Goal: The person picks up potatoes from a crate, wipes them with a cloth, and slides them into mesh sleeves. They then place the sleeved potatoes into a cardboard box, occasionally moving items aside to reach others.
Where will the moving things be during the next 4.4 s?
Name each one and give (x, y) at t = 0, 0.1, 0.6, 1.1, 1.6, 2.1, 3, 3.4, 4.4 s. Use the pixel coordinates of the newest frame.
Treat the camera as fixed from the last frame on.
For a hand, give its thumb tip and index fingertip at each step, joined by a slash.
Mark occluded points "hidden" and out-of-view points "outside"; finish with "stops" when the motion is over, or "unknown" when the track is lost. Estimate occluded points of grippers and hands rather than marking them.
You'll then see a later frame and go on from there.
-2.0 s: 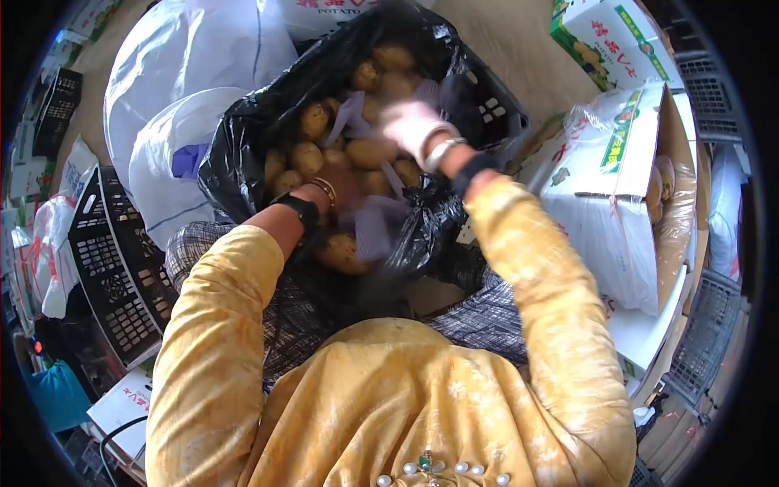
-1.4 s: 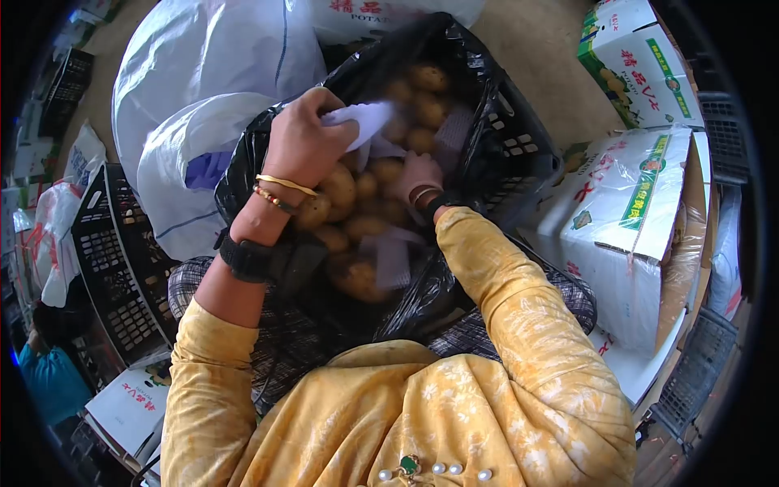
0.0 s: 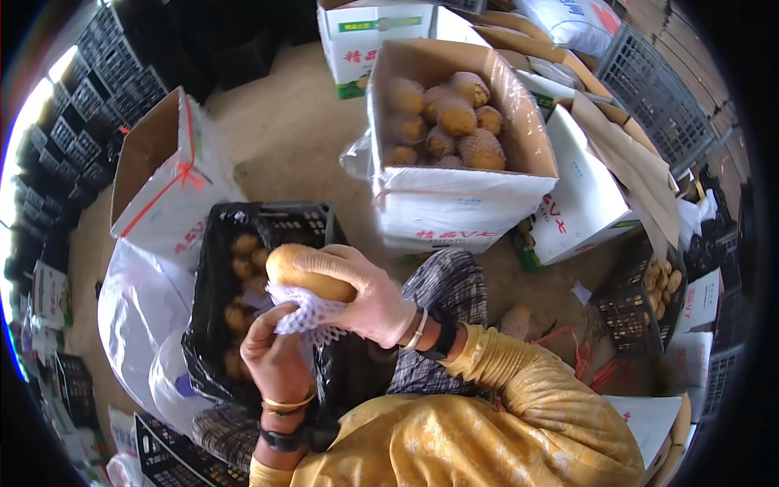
long yellow potato: (310, 272) (331, 270) (414, 138) (397, 177) (399, 167) stops
lilac foam mesh sleeve: (304, 312) (317, 308) (413, 125) (395, 175) (400, 167) stops
large potato with dark spots: (305, 382) (305, 382) (305, 382) (305, 382) (305, 382) (305, 382) (221, 349) (253, 334) (309, 330)
lilac foam mesh sleeve: hidden hidden hidden hidden hidden (184, 325) (186, 343) (210, 348) (308, 331)
left hand: (294, 324)/(292, 311) (268, 313)/(273, 302) (344, 238)/(348, 226) (266, 308)/(268, 302) (310, 365)/(301, 351) (180, 322)/(176, 318) (200, 347)/(194, 338) (221, 353)/(219, 340) (274, 329)/(285, 310)
right hand: (315, 314)/(304, 255) (338, 314)/(322, 251) (418, 162)/(391, 133) (384, 167)/(387, 169) (414, 67)/(417, 63) (259, 328)/(258, 319) (224, 378)/(209, 318) (256, 373)/(255, 300) (327, 308)/(301, 291)

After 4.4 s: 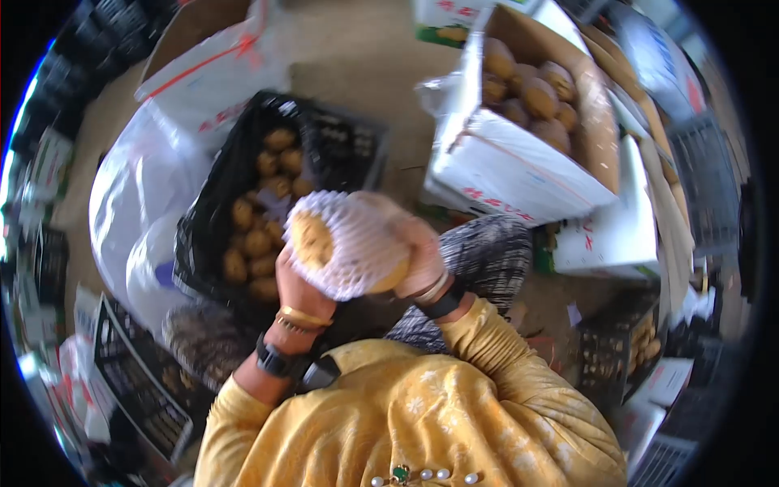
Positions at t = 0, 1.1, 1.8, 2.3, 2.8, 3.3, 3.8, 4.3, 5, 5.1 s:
large potato with dark spots: (348, 245) (518, 128) (518, 128) (518, 147) (516, 128) (505, 133) (508, 118) stops
lilac foam mesh sleeve: (353, 245) (522, 118) (522, 118) (534, 149) (519, 120) (507, 128) (511, 117) stops
oblong freckled potato: hidden hidden hidden hidden hidden hidden hidden (312, 162) (301, 166) (311, 146)
left hand: (304, 233)/(324, 215) (265, 215)/(264, 214) (267, 232)/(268, 232) (271, 238)/(271, 236) (276, 232)/(275, 232) (271, 252)/(262, 242) (271, 234)/(263, 226) (247, 191)/(258, 181) (265, 168)/(278, 176) (279, 191)/(284, 189)
right hand: (398, 224)/(362, 197) (500, 88)/(512, 97) (541, 85)/(520, 74) (526, 164)/(498, 130) (511, 99)/(504, 77) (497, 96)/(494, 79) (601, 41)/(597, 21) (307, 189)/(304, 167) (298, 180)/(305, 152) (328, 152)/(316, 135)

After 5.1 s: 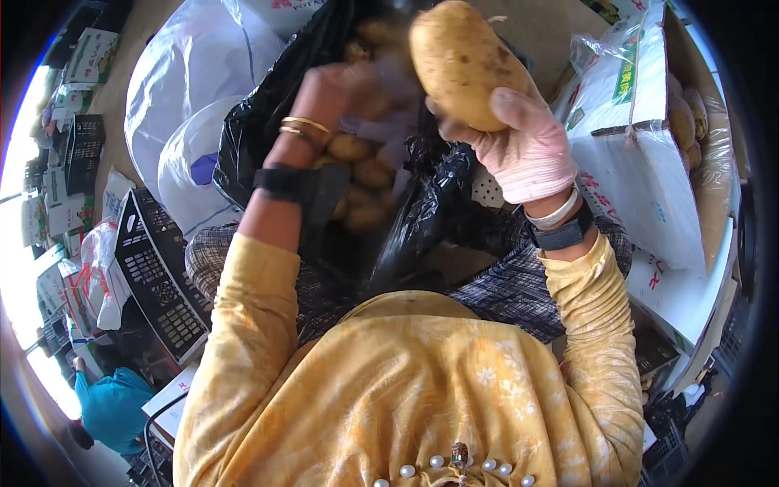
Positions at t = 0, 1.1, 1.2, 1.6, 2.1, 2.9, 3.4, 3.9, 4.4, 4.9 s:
oblong freckled potato: (469, 67) (450, 79) (462, 78) (538, 130) (607, 319) (677, 107) (643, 124) hidden hidden hidden
lilac foam mesh sleeve: (387, 83) (384, 97) (384, 99) (465, 151) (607, 319) (677, 107) (643, 124) hidden hidden hidden
left hand: (375, 100)/(381, 97) (379, 85)/(383, 78) (361, 101)/(378, 75) (432, 184)/(436, 158) (511, 157)/(535, 166) (385, 115)/(389, 110) (359, 144)/(361, 138) (347, 171)/(336, 161) (348, 137)/(359, 134) (380, 167)/(375, 153)
right hand: (503, 93)/(473, 51) (444, 140)/(465, 58) (455, 143)/(477, 56) (440, 224)/(514, 100) (627, 351)/(616, 189) (653, 107)/(656, 91) (625, 126)/(629, 97) (693, 96)/(693, 70) (508, 145)/(503, 131) (499, 146)/(496, 142)

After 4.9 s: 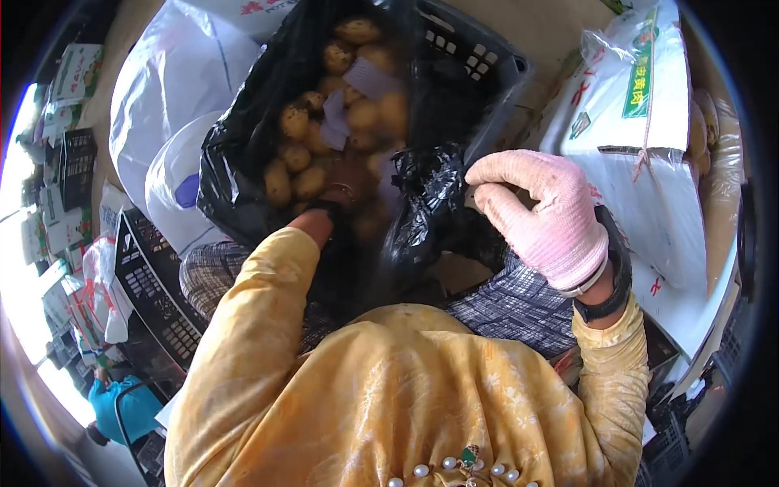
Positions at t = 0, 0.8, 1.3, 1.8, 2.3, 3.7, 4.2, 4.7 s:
plump smooth potato: hidden (418, 114) (553, 136) (508, 220) (417, 384) (559, 359) (713, 209) (662, 212)
lilac foam mesh sleeve: hidden hidden hidden (364, 152) (306, 284) (566, 357) (712, 208) (660, 215)
left hand: (368, 177)/(362, 161) (434, 173)/(393, 99) (338, 102)/(325, 99) (303, 164)/(345, 108) (285, 300)/(321, 252) (554, 268)/(564, 260) (392, 131)/(396, 129) (349, 144)/(353, 144)
right hand: (486, 190)/(483, 185) (451, 236)/(458, 87) (606, 171)/(542, 79) (515, 344)/(540, 105) (435, 428)/(466, 324) (620, 423)/(633, 267) (707, 231)/(712, 190) (662, 185)/(667, 190)

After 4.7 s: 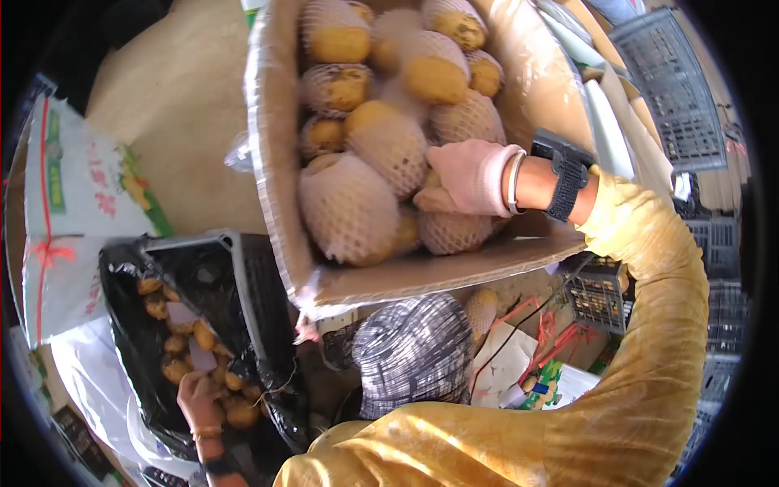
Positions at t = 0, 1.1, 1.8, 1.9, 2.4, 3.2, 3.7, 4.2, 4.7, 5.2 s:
oval yellow potato: hidden (242, 374) (240, 358) (240, 355) (239, 343) stops
large dirt-patched potato: hidden hidden hidden hidden hidden hidden hidden (170, 431) (191, 455) (184, 456)
left hand: (204, 379)/(206, 376) (241, 387)/(234, 371) (247, 400)/(244, 381) (241, 401)/(234, 379) (242, 377)/(235, 361) (248, 388)/(237, 378) (256, 386)/(242, 377) (173, 446)/(179, 409) (173, 452)/(143, 433) (114, 440)/(110, 418)
right hand: (423, 200)/(449, 177) (224, 447)/(213, 444) (236, 437)/(227, 436) (232, 435)/(222, 436) (243, 437)/(227, 437) (246, 432)/(226, 429) (244, 424)/(233, 420) outside/(167, 420) (214, 474)/(173, 429) (182, 470)/(170, 429)

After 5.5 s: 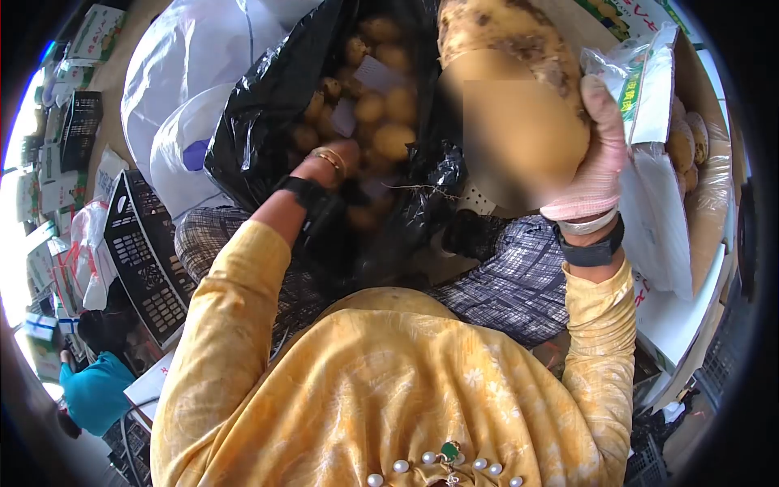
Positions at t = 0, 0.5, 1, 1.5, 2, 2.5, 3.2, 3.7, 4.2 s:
large dirt-patched potato: (514, 97) (463, 87) (519, 98) (487, 103) (497, 98) (483, 143) (477, 159) (427, 158) hidden
lilac foam mesh sleeve: (375, 189) (375, 189) (375, 174) (374, 109) (494, 157) (476, 142) (470, 139) (445, 176) hidden
left hand: (351, 178)/(351, 169) (346, 131)/(343, 132) (379, 166)/(372, 167) (366, 117)/(371, 76) (468, 180)/(495, 162) (405, 46)/(406, 58) (350, 79)/(465, 66) (330, 104)/(396, 75) (325, 75)/(365, 47)
right hand: (600, 77)/(528, 50) (525, 123)/(493, 42) (596, 156)/(557, 60) (476, 210)/(519, 93) (462, 211)/(534, 108) (581, 168)/(527, 79) (500, 268)/(570, 138) (428, 277)/(486, 105) unknown

